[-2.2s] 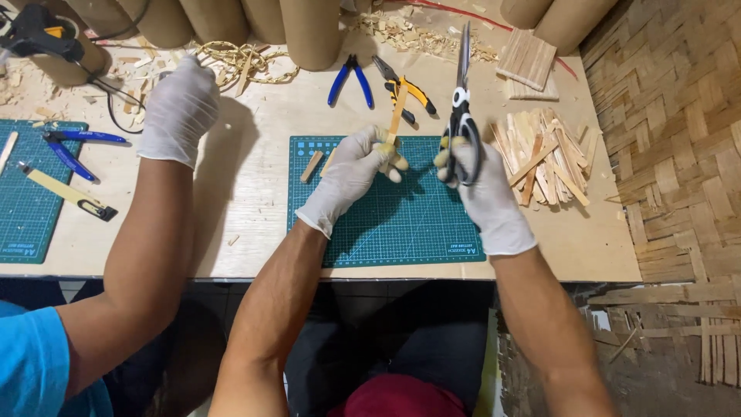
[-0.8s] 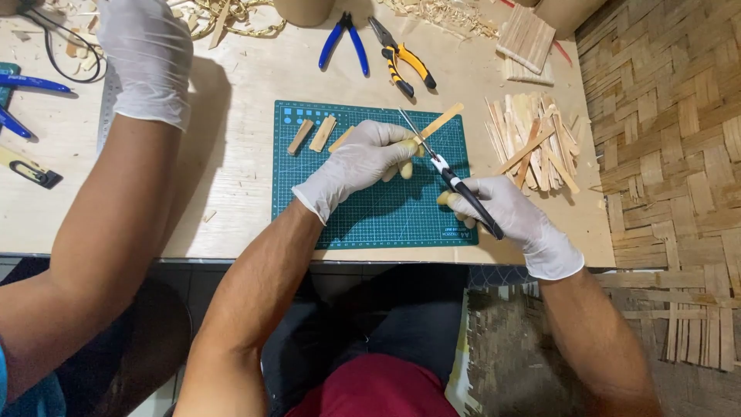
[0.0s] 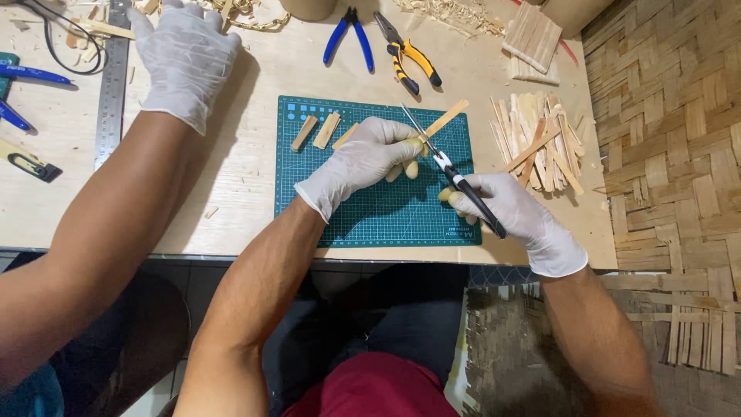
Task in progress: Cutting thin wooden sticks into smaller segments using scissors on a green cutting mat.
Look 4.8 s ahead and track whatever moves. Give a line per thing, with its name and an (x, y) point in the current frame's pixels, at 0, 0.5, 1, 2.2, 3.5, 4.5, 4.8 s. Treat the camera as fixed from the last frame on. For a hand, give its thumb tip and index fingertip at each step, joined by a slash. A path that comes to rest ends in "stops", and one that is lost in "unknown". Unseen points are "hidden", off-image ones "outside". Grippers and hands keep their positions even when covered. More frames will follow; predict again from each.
black and white scissors: (445, 163) (443, 164) (442, 164) (439, 165) (460, 158) (497, 93) (494, 98)
thin wooden stick: (433, 129) (432, 129) (431, 129) (435, 136) (424, 113) (425, 112) (444, 116)
left hand: (425, 149)/(433, 152) (424, 149)/(431, 158) (423, 149)/(429, 160) (427, 157)/(431, 168) (413, 134)/(425, 136) (406, 111)/(419, 104) (426, 119)/(418, 120)
right hand: (444, 195)/(445, 197) (441, 204)/(454, 212) (436, 203)/(464, 217) (434, 204)/(455, 215) (455, 194)/(461, 207) (416, 117)/(436, 112) (417, 114)/(438, 118)

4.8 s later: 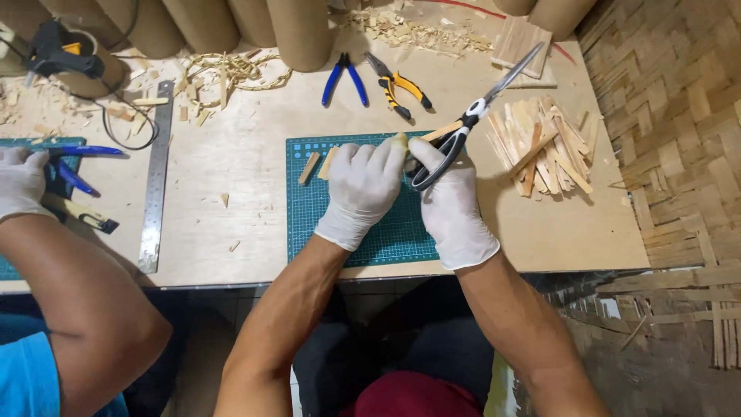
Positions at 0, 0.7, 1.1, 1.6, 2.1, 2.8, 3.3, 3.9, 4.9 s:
black and white scissors: (472, 115) (489, 119) (495, 110) (471, 117) (511, 143) (458, 189) (450, 184) stops
thin wooden stick: (426, 138) (443, 143) (446, 154) (441, 154) (428, 139) (432, 147) (434, 151) stops
left hand: (407, 143)/(399, 145) (420, 154)/(417, 148) (418, 157)/(431, 156) (431, 176)/(442, 178) (414, 158)/(426, 164) (417, 164)/(429, 173) (419, 168)/(427, 179) (421, 164)/(430, 174) (423, 174)/(432, 184)
right hand: (403, 139)/(425, 139) (419, 150)/(440, 152) (434, 165)/(455, 158) (426, 168)/(444, 156) (502, 174)/(492, 178) (460, 227)/(465, 227) (447, 228)/(461, 227) (441, 224)/(468, 221) (446, 228)/(453, 230)

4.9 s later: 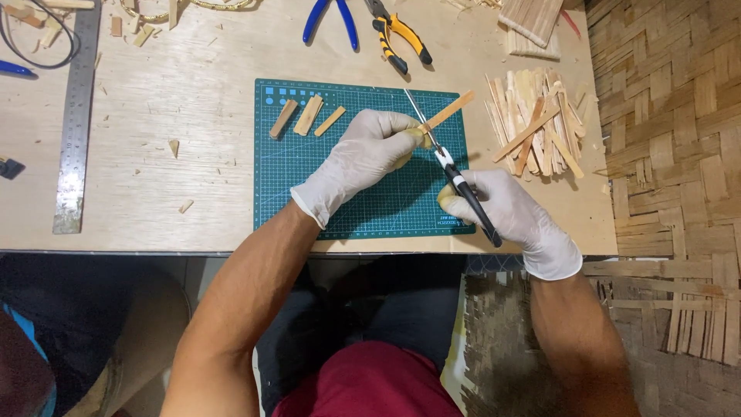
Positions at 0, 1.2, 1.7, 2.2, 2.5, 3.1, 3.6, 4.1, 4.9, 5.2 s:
black and white scissors: (447, 160) (460, 172) (531, 160) (480, 107) (454, 121) (457, 107) (475, 92) (437, 97) (504, 158) (481, 187)
thin wooden stick: (438, 118) (437, 119) (392, 84) (384, 88) (383, 88) (380, 78) (395, 103) (398, 107) (430, 121) (442, 141)
left hand: (422, 140)/(430, 153) (419, 114)/(428, 109) (395, 94)/(408, 92) (395, 96)/(401, 98) (399, 98)/(402, 98) (407, 97)/(409, 103) (392, 123)/(395, 117) (391, 123)/(391, 122) (429, 146)/(435, 155) (439, 162)/(438, 178)
right hand: (437, 204)/(443, 206) (442, 206)/(471, 192) (448, 176)/(472, 158) (412, 136)/(430, 116) (403, 131)/(422, 121) (404, 133)/(420, 121) (424, 116)/(440, 104) (407, 115)/(422, 108) (483, 204)/(493, 209) (481, 227)/(494, 228)

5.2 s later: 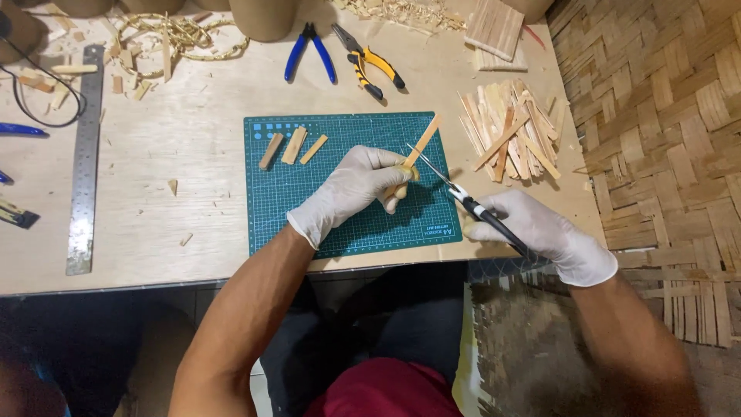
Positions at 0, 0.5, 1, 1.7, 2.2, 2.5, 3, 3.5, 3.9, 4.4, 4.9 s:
black and white scissors: (460, 195) (448, 198) (442, 198) (431, 197) (428, 196) (424, 195) (423, 193) (421, 193) (420, 191) (441, 182) (412, 175)
thin wooden stick: (413, 155) (412, 166) (413, 171) (406, 172) (404, 172) (406, 176) (404, 174) (404, 174) (404, 172) (368, 125) (378, 117)
left hand: (413, 175)/(414, 189) (410, 187)/(417, 196) (410, 193)/(420, 191) (406, 191)/(415, 192) (407, 190)/(412, 192) (407, 193)/(412, 196) (409, 191)/(412, 193) (408, 192)/(412, 192) (407, 189)/(411, 191) (377, 146)/(385, 142) (390, 144)/(397, 140)
right hand: (463, 232)/(476, 232) (455, 237)/(473, 237) (449, 236)/(468, 239) (436, 232)/(465, 238) (434, 230)/(464, 237) (428, 232)/(460, 235) (426, 229)/(461, 234) (427, 228)/(458, 233) (427, 228)/(458, 232) (441, 222)/(469, 222) (428, 180)/(423, 158)

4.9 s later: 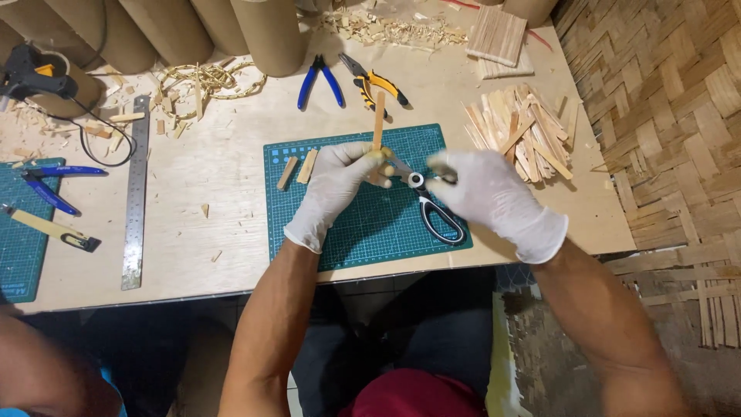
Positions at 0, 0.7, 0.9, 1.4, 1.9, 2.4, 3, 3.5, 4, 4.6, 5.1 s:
black and white scissors: (418, 183) (418, 183) (418, 183) (418, 183) (418, 183) (418, 183) (418, 183) (418, 183) (418, 183) (418, 180) (486, 165)
thin wooden stick: (377, 133) (387, 143) (382, 150) (393, 147) (393, 143) (376, 156) (404, 126) (398, 131) (392, 128) (381, 129) (384, 136)
left hand: (390, 157)/(397, 153) (394, 164)/(401, 155) (389, 162)/(399, 156) (391, 161)/(398, 153) (387, 161)/(394, 159) (374, 154)/(382, 154) (373, 142)/(369, 144) (390, 153)/(385, 140) (387, 149)/(386, 140) (373, 144)/(378, 147) (374, 147)/(383, 153)
right hand: (430, 188)/(425, 167) (383, 138)/(386, 132) (382, 144)/(382, 144) (397, 134)/(398, 140) (383, 138)/(391, 144) (374, 158)/(378, 154) (408, 105)/(411, 115) (398, 116)/(400, 114) (403, 113)/(405, 93) (434, 229)/(455, 187) (487, 218)/(475, 197)

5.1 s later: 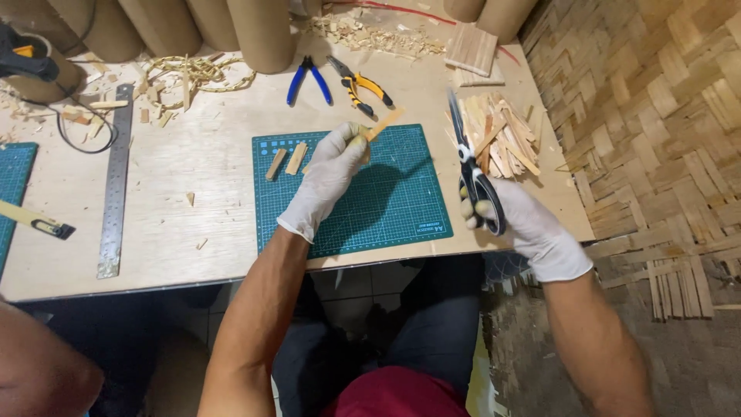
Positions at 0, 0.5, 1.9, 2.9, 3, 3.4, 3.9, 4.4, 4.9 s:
black and white scissors: (468, 160) (431, 196) (417, 189) (407, 190) (407, 190) (407, 192) (404, 191) stops
thin wooden stick: (375, 130) (397, 146) (393, 168) (386, 177) (386, 177) (385, 178) (372, 187) stops
left hand: (365, 140)/(373, 146) (394, 158)/(398, 164) (393, 179)/(400, 181) (391, 180)/(395, 185) stops
right hand: (470, 206)/(458, 189) (447, 234)/(438, 238) (425, 220)/(428, 237) (410, 214)/(422, 240) (411, 213)/(425, 240) (413, 214)/(420, 237) (410, 212)/(415, 233) stops

